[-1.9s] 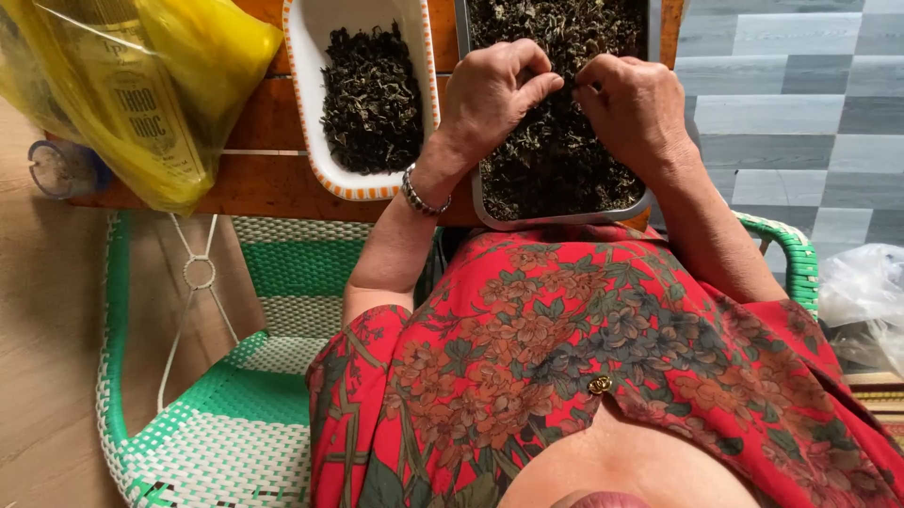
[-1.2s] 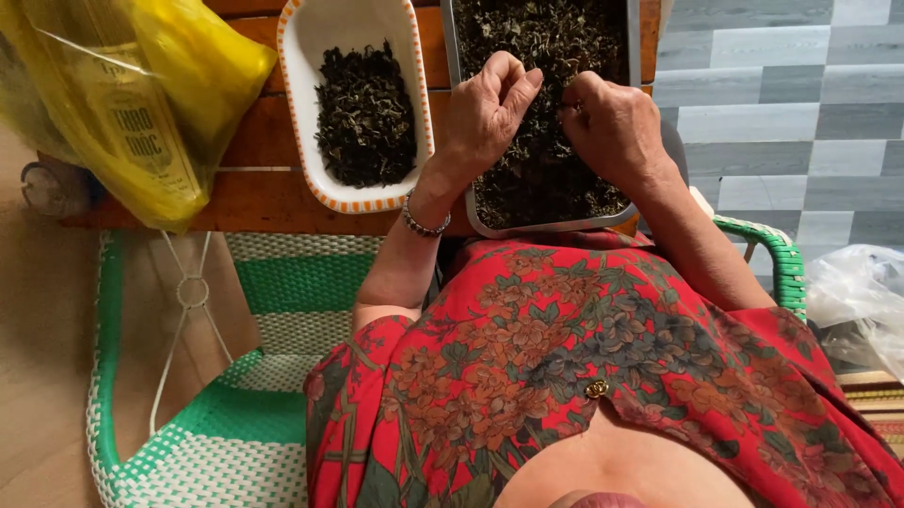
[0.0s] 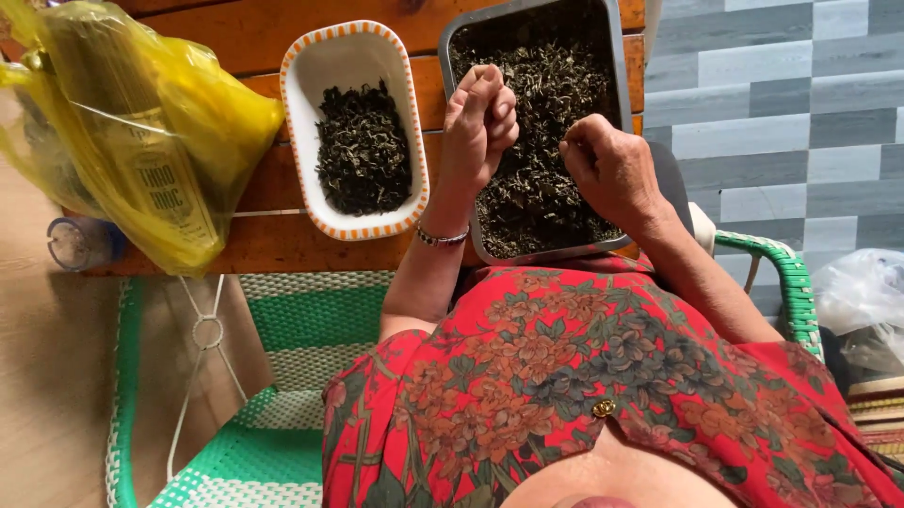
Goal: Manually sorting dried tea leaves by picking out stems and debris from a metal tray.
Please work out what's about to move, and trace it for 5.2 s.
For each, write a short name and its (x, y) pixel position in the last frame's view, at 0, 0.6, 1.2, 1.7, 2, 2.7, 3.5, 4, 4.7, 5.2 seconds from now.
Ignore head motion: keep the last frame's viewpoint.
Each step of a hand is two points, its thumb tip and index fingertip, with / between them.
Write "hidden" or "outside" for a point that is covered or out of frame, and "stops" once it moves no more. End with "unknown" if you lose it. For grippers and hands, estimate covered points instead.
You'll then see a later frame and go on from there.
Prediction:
left hand: (495, 78)/(493, 89) (520, 57)/(512, 71) (527, 83)/(537, 70) (550, 97)/(549, 87) (541, 105)/(535, 86) (547, 109)/(542, 95) (573, 145)/(578, 107) (575, 134)/(578, 117) (575, 136)/(573, 130) (576, 138)/(577, 127)
right hand: (567, 145)/(574, 142) (590, 141)/(594, 156) (580, 132)/(581, 137) (572, 132)/(566, 120) (567, 138)/(564, 106) (564, 139)/(570, 124) (576, 116)/(576, 132) (576, 117)/(567, 133) (581, 117)/(578, 123) (581, 119)/(578, 131)

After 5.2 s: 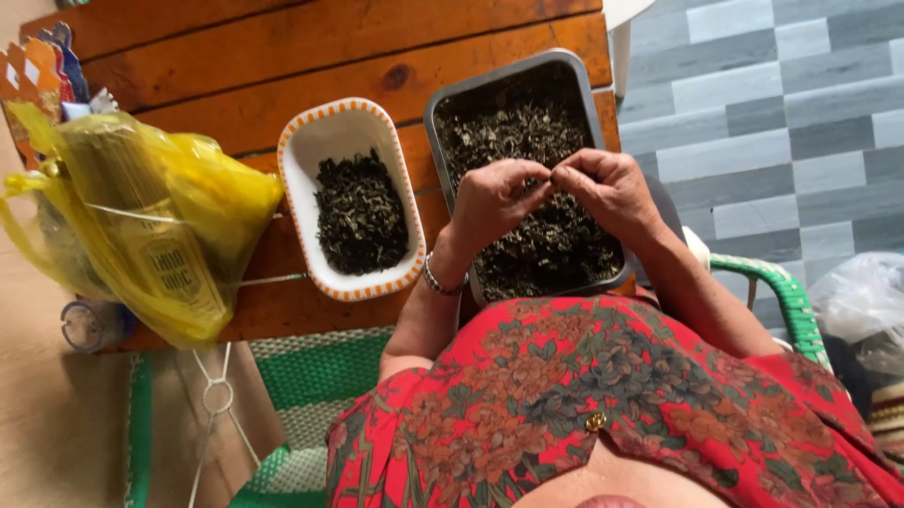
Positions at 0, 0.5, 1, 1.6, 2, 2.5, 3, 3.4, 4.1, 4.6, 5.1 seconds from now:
dried tea leaf sprig: (551, 175) (556, 169) (553, 173) (551, 182) (559, 180) (560, 182) (549, 183) (522, 175) (495, 167) stops
left hand: (551, 183)/(551, 174) (556, 188)/(550, 166) (552, 178)/(553, 173) (557, 185)/(551, 182) (561, 190)/(559, 178) (559, 185)/(559, 180) (560, 191)/(560, 181) (547, 179)/(546, 174) (485, 156)/(489, 155) stops
right hand: (555, 166)/(554, 176) (561, 165)/(560, 172) (561, 169)/(558, 176) (558, 168)/(558, 188) (561, 165)/(561, 182) (567, 152)/(564, 195) (556, 172)/(556, 196) (584, 151)/(563, 162) (545, 151)/(552, 116) (538, 172)/(544, 158) (538, 173)/(540, 165)

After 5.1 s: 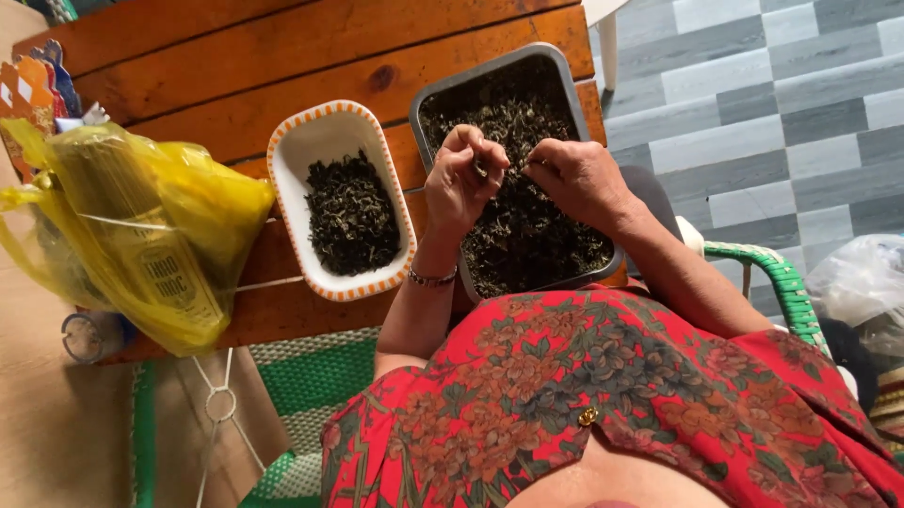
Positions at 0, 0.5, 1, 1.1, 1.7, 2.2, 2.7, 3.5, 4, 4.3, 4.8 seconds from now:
dark dried tea leaf: hidden hidden hidden hidden hidden hidden (551, 121) (581, 151) hidden hidden hidden
left hand: (471, 151)/(475, 145) (495, 156)/(495, 150) (461, 134)/(473, 143) (459, 135)/(471, 144) (462, 136)/(475, 147) (463, 136)/(476, 146) (464, 135)/(476, 145) (470, 133)/(481, 141) stops
right hand: (528, 167)/(529, 159) (535, 160)/(534, 163) (553, 132)/(542, 149) (544, 145)/(562, 162) (519, 125)/(524, 120) (537, 129)/(520, 127) (552, 127)/(532, 134) (587, 143)/(569, 152) (568, 143)/(554, 145) (547, 145)/(548, 147) (533, 169)/(530, 148)

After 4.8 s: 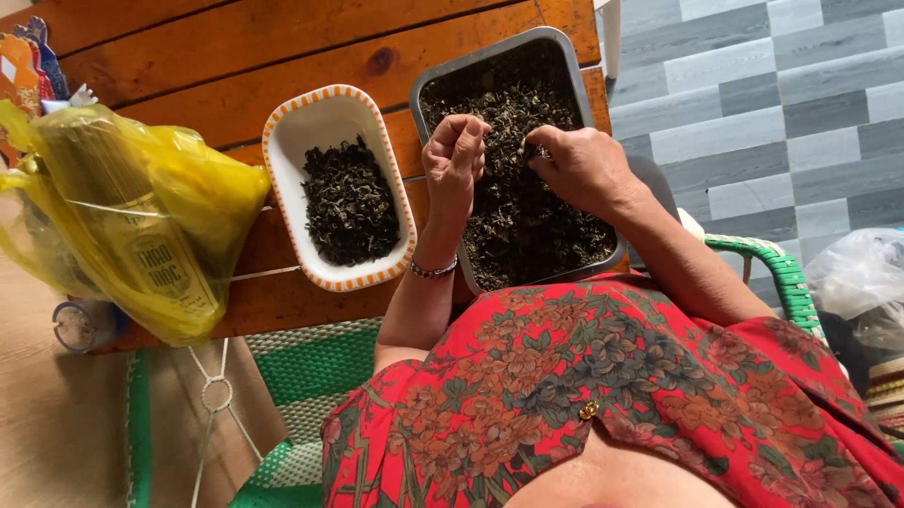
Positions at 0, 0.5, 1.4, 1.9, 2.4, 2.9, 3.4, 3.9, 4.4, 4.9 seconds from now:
left hand: (474, 121)/(487, 129) (473, 122)/(487, 130) (475, 126)/(485, 135) (474, 128)/(485, 136) (473, 128)/(484, 137) (467, 127)/(479, 131) (456, 126)/(471, 131) stops
right hand: (535, 161)/(532, 139) (541, 160)/(535, 150) (561, 127)/(568, 107) (547, 146)/(556, 140) (568, 107)/(570, 119) (554, 121)/(538, 119) (513, 119)/(510, 121) (517, 131)/(525, 118) (535, 136)/(539, 141) (544, 132)/(546, 140)

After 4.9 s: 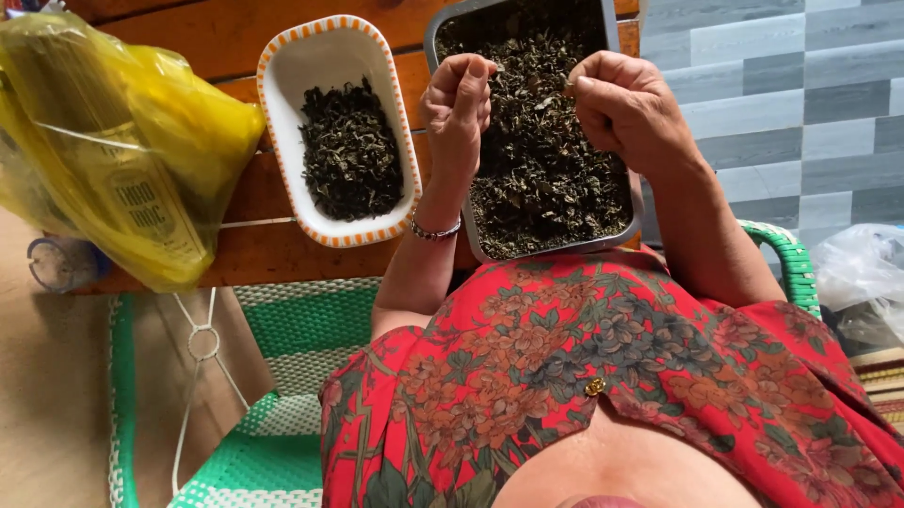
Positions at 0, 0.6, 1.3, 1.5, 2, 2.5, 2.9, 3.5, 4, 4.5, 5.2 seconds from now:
thin tea stem: (569, 86) (561, 103) (573, 124) (563, 142) (560, 145) (562, 144) (561, 146) (562, 154) (564, 157) (559, 154) (556, 156)
left hand: (478, 69)/(492, 76) (559, 98)/(559, 87) (491, 87)/(490, 84) (461, 66)/(473, 55) (468, 87)/(466, 90) (499, 75)/(501, 69) (537, 75)/(521, 70) (519, 62)/(523, 58) (533, 62)/(534, 59) (533, 63)/(525, 63) (487, 36)/(491, 54)
right hand: (573, 82)/(575, 92) (566, 107)/(559, 114) (574, 128)/(576, 137) (570, 142)/(571, 145) (568, 145)/(569, 149) (570, 143)/(571, 148) (567, 147)/(568, 150) (569, 156)/(569, 158) (568, 155)/(567, 153) (566, 156)/(565, 153) (561, 160)/(561, 157)

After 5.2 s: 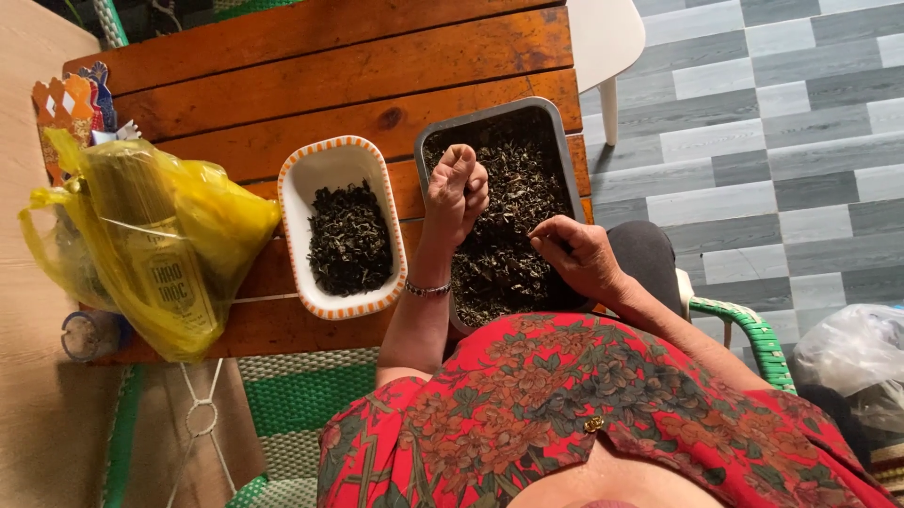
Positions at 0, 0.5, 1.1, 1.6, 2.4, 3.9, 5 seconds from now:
left hand: (467, 147)/(472, 160) (468, 158)/(462, 168) (468, 164)/(462, 168) (463, 164)/(457, 167) (458, 159)/(457, 169) (450, 157)/(451, 167) (519, 182)/(517, 163)
right hand: (534, 241)/(534, 238) (534, 242)/(532, 238) (533, 241)/(531, 236) (535, 241)/(534, 237) (525, 230)/(524, 220) (518, 152)/(506, 166) (525, 151)/(528, 172)

